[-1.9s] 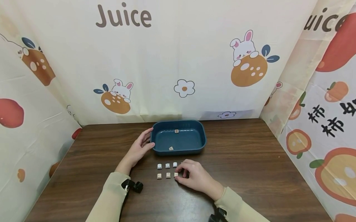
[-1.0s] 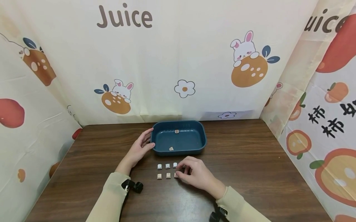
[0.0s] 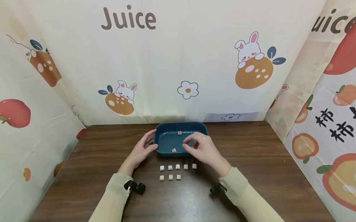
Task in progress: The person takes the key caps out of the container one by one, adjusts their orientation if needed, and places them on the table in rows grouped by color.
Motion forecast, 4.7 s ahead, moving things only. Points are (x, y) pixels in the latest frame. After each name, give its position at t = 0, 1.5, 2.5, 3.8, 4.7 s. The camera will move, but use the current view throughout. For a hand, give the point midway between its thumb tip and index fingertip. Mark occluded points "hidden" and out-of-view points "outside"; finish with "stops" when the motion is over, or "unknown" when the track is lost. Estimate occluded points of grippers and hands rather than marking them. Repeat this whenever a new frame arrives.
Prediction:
peach key cap: (174, 150) (173, 150) (173, 147) (175, 145) (175, 141)
right hand: (184, 146) (172, 148) (173, 148) (173, 147) (173, 142)

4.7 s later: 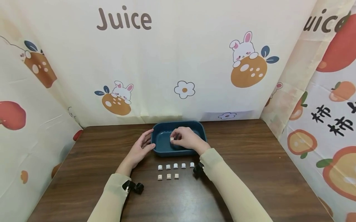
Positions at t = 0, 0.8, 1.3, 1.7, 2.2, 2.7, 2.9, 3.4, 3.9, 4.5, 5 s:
peach key cap: (172, 139) (180, 137) (185, 147) (184, 162) (185, 172) (185, 175) stops
right hand: (171, 141) (178, 139) (184, 150) (183, 164) (183, 175) (184, 177) (184, 177) (183, 178) (183, 178) (184, 178) (184, 174)

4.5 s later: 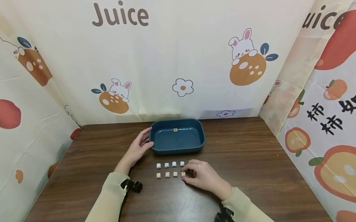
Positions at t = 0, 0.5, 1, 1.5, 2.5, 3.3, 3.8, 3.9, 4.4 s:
right hand: (182, 176) (182, 173) (184, 153) (179, 128) (173, 132) (172, 136) (172, 135) stops

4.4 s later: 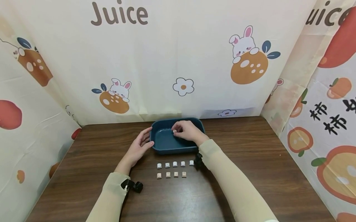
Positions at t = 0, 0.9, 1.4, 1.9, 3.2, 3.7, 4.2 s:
peach key cap: (175, 131) (176, 131) (177, 123) (184, 127) (193, 171) (193, 174) hidden
right hand: (173, 132) (174, 132) (176, 124) (182, 129) (191, 173) (192, 176) unknown

